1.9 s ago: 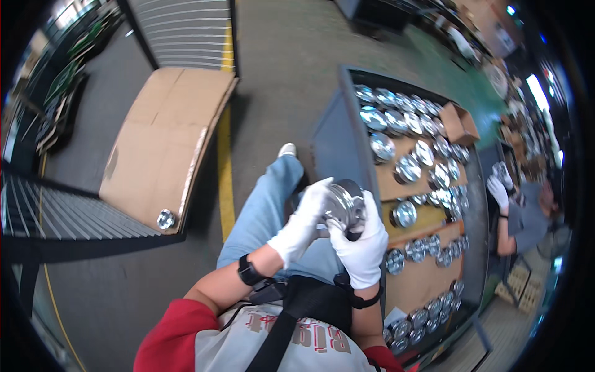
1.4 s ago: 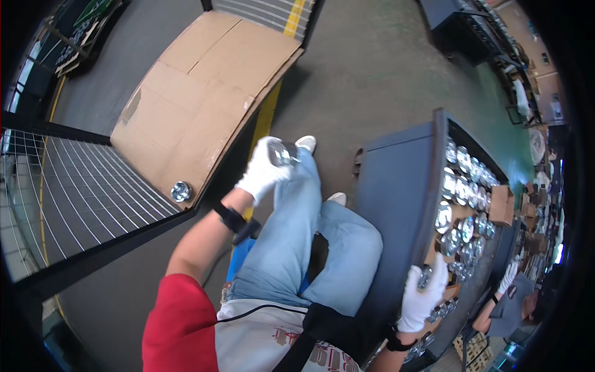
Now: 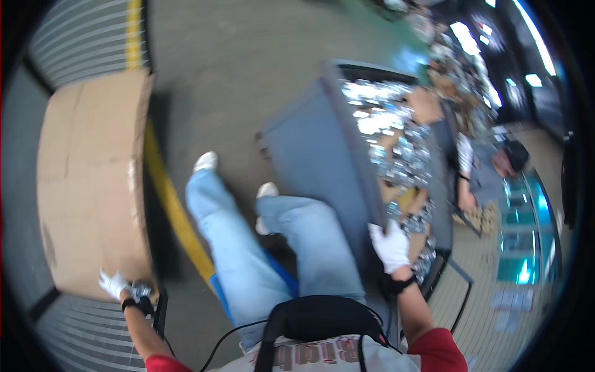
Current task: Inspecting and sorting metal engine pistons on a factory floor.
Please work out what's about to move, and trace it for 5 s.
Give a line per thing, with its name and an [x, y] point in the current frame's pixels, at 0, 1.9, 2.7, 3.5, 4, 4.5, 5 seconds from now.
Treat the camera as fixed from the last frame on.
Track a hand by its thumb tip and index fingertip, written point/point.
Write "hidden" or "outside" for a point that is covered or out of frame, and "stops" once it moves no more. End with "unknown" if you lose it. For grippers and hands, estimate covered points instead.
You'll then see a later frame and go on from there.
shiny metal piston: [399, 310] [399, 310] [393, 307] [468, 292] [447, 313] [388, 280] [389, 283]
left hand: [115, 273]/[99, 267] [248, 286]/[249, 274] [240, 281]/[239, 268] [301, 270]/[300, 260] [403, 315]/[417, 297] [350, 259]/[359, 277] [347, 261]/[357, 279]
right hand: [372, 225]/[385, 229] [406, 257]/[408, 246] [381, 309]/[386, 311] [460, 291]/[432, 265] [438, 263]/[403, 262] [382, 253]/[371, 251] [379, 262]/[376, 269]

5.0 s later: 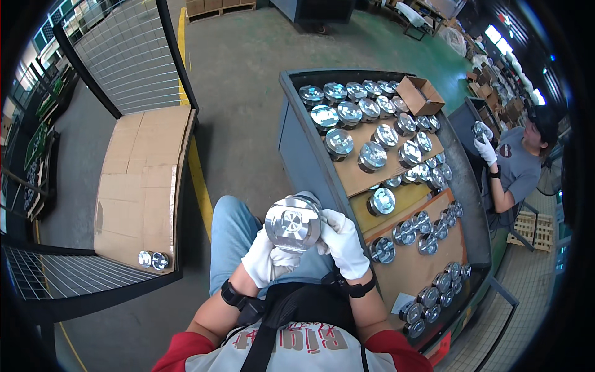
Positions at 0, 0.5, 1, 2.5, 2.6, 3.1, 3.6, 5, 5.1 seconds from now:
shiny metal piston: [294, 224] [293, 233] [294, 231] [282, 235] [276, 242] [263, 244] [266, 241] [272, 238] [272, 236]
left hand: [283, 218]/[287, 234] [273, 215]/[293, 226] [284, 225]/[294, 238] [258, 206]/[298, 219] [251, 208]/[295, 219] [229, 206]/[281, 210] [225, 205]/[267, 211] [241, 206]/[282, 202] [241, 205]/[280, 202]
right hand: [315, 222]/[312, 229] [318, 231]/[316, 230] [316, 231]/[308, 223] [313, 233]/[305, 224] [306, 239]/[293, 224] [295, 250]/[299, 225] [281, 259]/[291, 219] [276, 258]/[293, 207] [278, 258]/[295, 208]

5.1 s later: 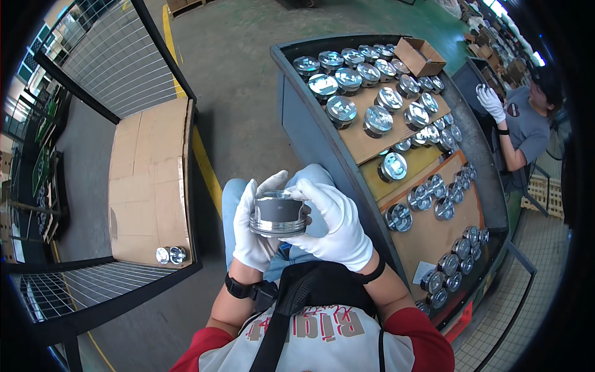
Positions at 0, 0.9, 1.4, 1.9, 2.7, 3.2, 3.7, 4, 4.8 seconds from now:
shiny metal piston: [278, 214] [280, 210] [298, 206] [294, 210] [258, 220] [259, 213] [267, 183] [264, 194] [262, 178]
left hand: [245, 185]/[285, 177] [240, 190]/[262, 167] [252, 196]/[275, 179] [243, 185]/[283, 167] [234, 190]/[270, 176] [235, 182]/[270, 172] [223, 173]/[250, 162] [216, 177]/[257, 158] [236, 155]/[264, 145]
right hand: [289, 237]/[300, 181] [298, 229]/[297, 202] [303, 219]/[320, 194] [308, 219]/[313, 208] [287, 248]/[304, 192] [290, 238]/[300, 184] [328, 196]/[335, 151] [357, 183]/[359, 139] [392, 132]/[382, 97]

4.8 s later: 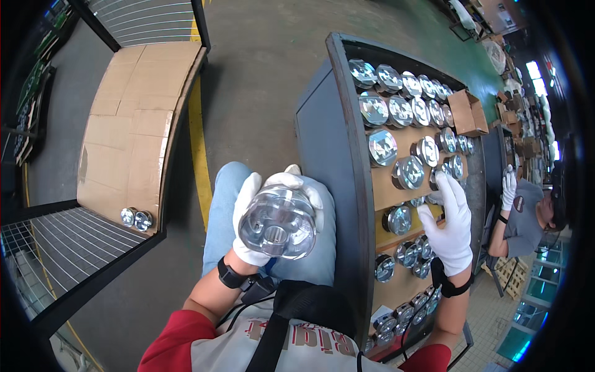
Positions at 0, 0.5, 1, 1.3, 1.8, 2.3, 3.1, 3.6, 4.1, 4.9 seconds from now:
shiny metal piston: [278, 223] [274, 203] [263, 204] [278, 204] [291, 187] [282, 183] [260, 169] [241, 169] [211, 172] [238, 240]
small open cardboard box: [468, 113] [468, 113] [468, 113] [468, 113] [468, 113] [468, 113] [472, 119] [468, 119] [437, 140] [431, 157]
left hand: [251, 173]/[296, 183] [265, 179]/[296, 173] [245, 167]/[281, 167] [256, 166]/[296, 168] [241, 158]/[290, 154] [239, 152]/[301, 160] [230, 134]/[266, 125] [216, 140]/[247, 136] [219, 161]/[228, 144] [180, 210]/[263, 226]
right hand: [427, 208]/[441, 175] [436, 354]/[428, 354] outside outside [381, 353]/[368, 340] [371, 325]/[370, 311] [466, 136]/[485, 126] [463, 129]/[470, 128] [425, 181]/[434, 176] [467, 162]/[466, 178]

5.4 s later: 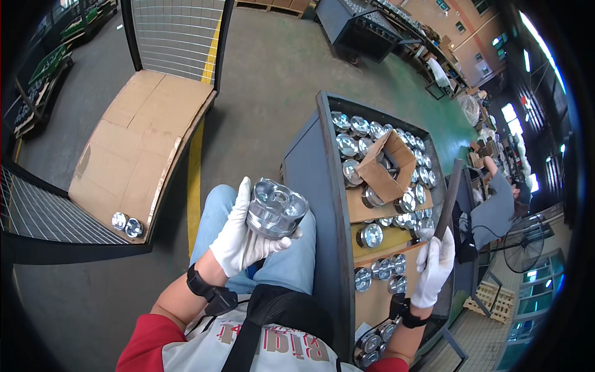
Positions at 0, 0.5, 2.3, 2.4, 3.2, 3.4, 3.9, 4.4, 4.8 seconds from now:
shiny metal piston: [276, 209] [273, 220] [269, 204] [269, 204] [271, 204] [269, 207] [278, 219] [280, 223] [274, 206]
long flat metal file: [448, 205] [387, 232] [354, 244] [354, 244] [353, 239] [356, 238] [357, 240] [355, 235] [370, 227]
left hand: [240, 177]/[293, 199] [224, 183]/[273, 182] [227, 179]/[289, 192] [227, 179]/[289, 193] [284, 225]/[267, 186] [294, 238]/[255, 180] [291, 238]/[255, 202] [292, 245]/[268, 196] [240, 185]/[289, 205]
right hand: [433, 241]/[440, 223] [381, 269]/[393, 246] [358, 275]/[361, 256] [358, 275]/[361, 256] [356, 272]/[360, 254] [358, 271]/[363, 252] [357, 270]/[361, 250] [357, 269]/[361, 250] [370, 263]/[369, 242]

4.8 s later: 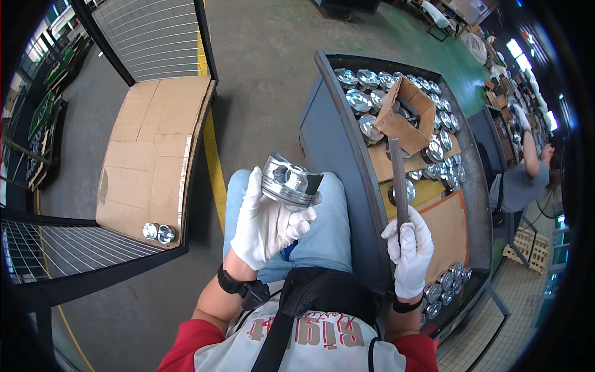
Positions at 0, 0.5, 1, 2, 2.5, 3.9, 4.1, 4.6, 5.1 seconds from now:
shiny metal piston: [291, 182] [282, 187] [274, 219] [263, 236] [280, 207] [358, 194] [363, 200] [349, 196] [314, 193]
long flat metal file: [399, 186] [397, 183] [392, 184] [386, 194] [416, 182] [420, 160] [426, 166] [418, 172] [403, 176]
left hand: [250, 168]/[308, 178] [247, 171]/[311, 188] [265, 188]/[300, 194] [239, 202]/[295, 209] [249, 182]/[294, 183] [323, 187]/[328, 167] [356, 215]/[346, 164] [298, 181]/[360, 205] [256, 203]/[311, 154]
right hand: [404, 226]/[400, 202] [404, 225]/[398, 202] [399, 228]/[394, 208] [392, 235]/[392, 212] [379, 221]/[373, 203] [382, 197]/[371, 184] [386, 199]/[378, 182] [369, 201]/[368, 184] [360, 208]/[357, 182]

